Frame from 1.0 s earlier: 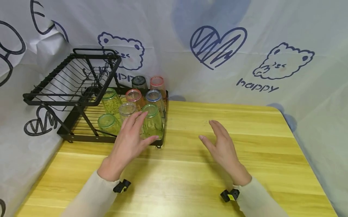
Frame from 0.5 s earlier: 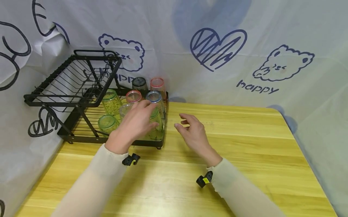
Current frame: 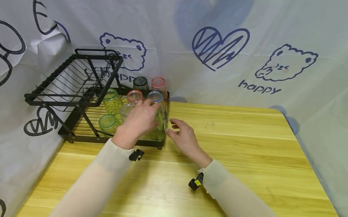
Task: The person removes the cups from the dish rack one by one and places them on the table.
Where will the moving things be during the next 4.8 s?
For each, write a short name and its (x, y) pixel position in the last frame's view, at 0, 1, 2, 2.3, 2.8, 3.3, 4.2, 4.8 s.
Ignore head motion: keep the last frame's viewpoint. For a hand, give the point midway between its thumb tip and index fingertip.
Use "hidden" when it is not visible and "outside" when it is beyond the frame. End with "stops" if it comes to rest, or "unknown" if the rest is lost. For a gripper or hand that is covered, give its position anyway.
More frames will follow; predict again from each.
green translucent cup: (156, 125) (156, 120) (178, 115) (184, 119) (190, 121) (192, 123) (200, 121) (202, 117)
left hand: (159, 113) (155, 111) (169, 111) (172, 115) (178, 120) (181, 124) (171, 129) (169, 129)
right hand: (167, 123) (165, 121) (196, 107) (200, 107) (203, 111) (203, 112) (207, 109) (202, 106)

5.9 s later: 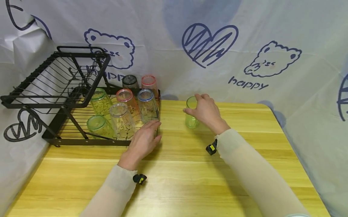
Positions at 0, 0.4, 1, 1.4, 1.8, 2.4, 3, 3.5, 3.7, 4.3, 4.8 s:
blue translucent cup: (148, 105) (148, 105) (148, 105) (148, 105) (148, 105) (148, 105) (149, 113) (150, 111) (151, 111) (151, 109) (150, 104)

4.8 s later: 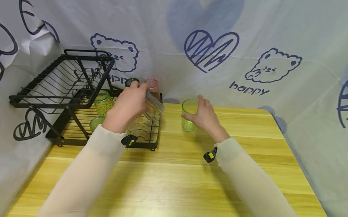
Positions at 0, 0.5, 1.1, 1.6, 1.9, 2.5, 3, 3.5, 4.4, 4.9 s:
blue translucent cup: (152, 105) (159, 113) (175, 119) (183, 125) (186, 127) (194, 128) (206, 126) (215, 120) (213, 119) (212, 118)
left hand: (150, 99) (152, 108) (163, 118) (172, 124) (176, 127) (174, 128) (167, 132) (164, 131) stops
right hand: (189, 105) (194, 102) (195, 109) (195, 115) (198, 117) (202, 115) (209, 114) (214, 110) (209, 108) (210, 108)

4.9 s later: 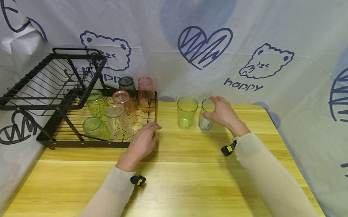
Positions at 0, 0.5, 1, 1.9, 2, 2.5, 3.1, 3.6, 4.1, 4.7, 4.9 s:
left hand: (159, 130) (159, 130) (158, 129) (160, 106) (159, 102) (153, 86) (152, 87) (151, 87) (149, 89) (145, 88) (144, 90)

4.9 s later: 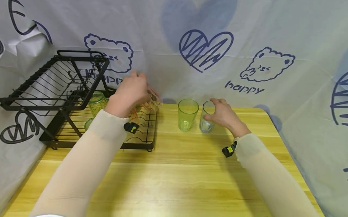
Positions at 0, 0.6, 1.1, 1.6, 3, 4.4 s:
pink translucent cup: (151, 99) (156, 110) (177, 128) (184, 133) (233, 121) (228, 119)
left hand: (146, 91) (149, 109) (166, 127) (173, 132) (162, 135) (158, 134)
right hand: (205, 108) (208, 105) (194, 119) (194, 126) (230, 112) (225, 109)

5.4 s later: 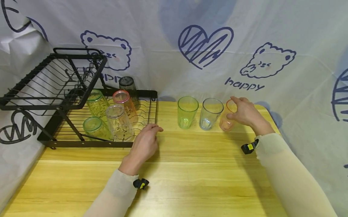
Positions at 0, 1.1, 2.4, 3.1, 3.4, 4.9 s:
left hand: (158, 132) (158, 131) (150, 118) (128, 111) (129, 111) (127, 109)

